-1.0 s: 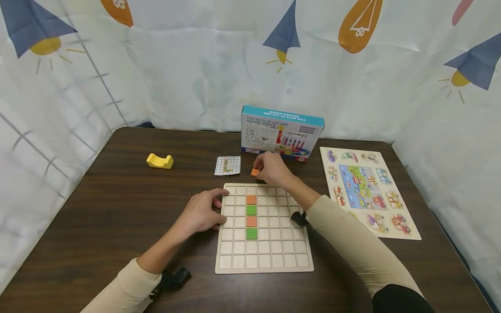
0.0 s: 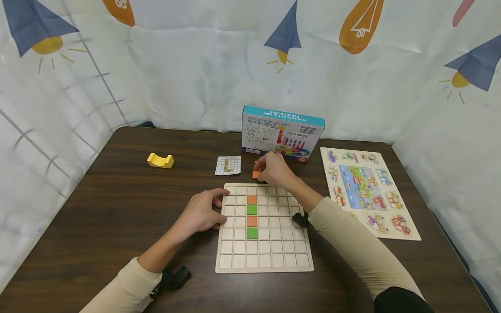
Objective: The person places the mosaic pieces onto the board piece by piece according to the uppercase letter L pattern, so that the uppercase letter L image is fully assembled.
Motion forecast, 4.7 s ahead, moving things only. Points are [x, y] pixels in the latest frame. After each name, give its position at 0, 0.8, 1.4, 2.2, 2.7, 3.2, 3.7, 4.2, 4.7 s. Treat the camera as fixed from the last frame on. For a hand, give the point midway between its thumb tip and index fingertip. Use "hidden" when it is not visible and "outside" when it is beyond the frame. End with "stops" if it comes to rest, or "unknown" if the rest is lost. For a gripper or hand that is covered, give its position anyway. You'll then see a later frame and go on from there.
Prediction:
orange square mosaic tile: [256, 174] [257, 175] [259, 176] [259, 186] [260, 197] [259, 209] [258, 216] [259, 220] [257, 228]
right hand: [249, 176] [250, 177] [252, 177] [252, 189] [253, 201] [252, 213] [251, 221] [252, 224] [250, 233]

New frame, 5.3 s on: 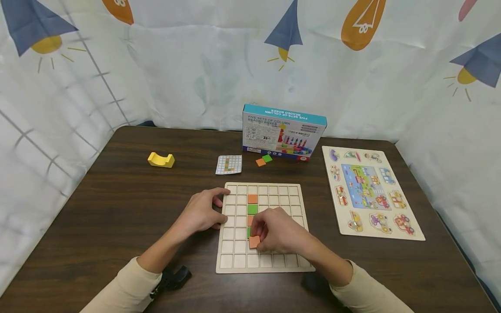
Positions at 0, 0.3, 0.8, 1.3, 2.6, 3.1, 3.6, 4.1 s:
right hand: [248, 246] [248, 249] [247, 250] [246, 249] [257, 181] [261, 164] [261, 162] [264, 167]

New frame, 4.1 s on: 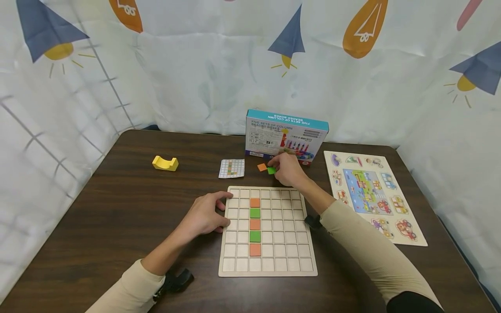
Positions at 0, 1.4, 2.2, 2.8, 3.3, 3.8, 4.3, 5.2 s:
green square mosaic tile: [272, 170] [270, 178] [272, 194] [272, 211] [271, 220] [270, 236] [269, 246] [267, 250]
right hand: [266, 171] [264, 179] [266, 197] [265, 214] [265, 224] [264, 239] [264, 251] [262, 253]

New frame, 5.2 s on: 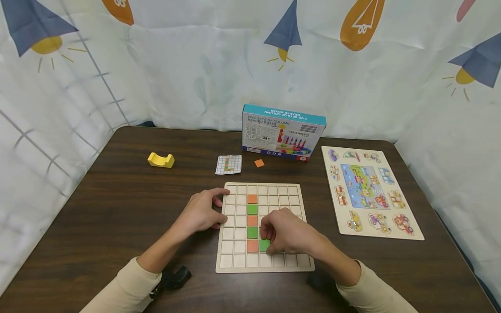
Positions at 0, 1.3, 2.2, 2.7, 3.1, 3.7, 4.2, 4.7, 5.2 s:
orange square mosaic tile: [259, 163] [259, 163] [259, 163] [259, 166] [259, 167] [262, 168] [266, 174] [270, 182] [274, 199]
right hand: [260, 250] [256, 190] [252, 165] [251, 167] [252, 168] [255, 170] [259, 175] [263, 184] [268, 202]

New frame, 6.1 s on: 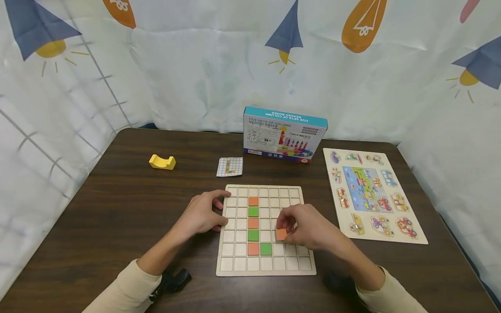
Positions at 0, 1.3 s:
orange square mosaic tile: [281, 235] [279, 249]
right hand: [276, 238] [275, 252]

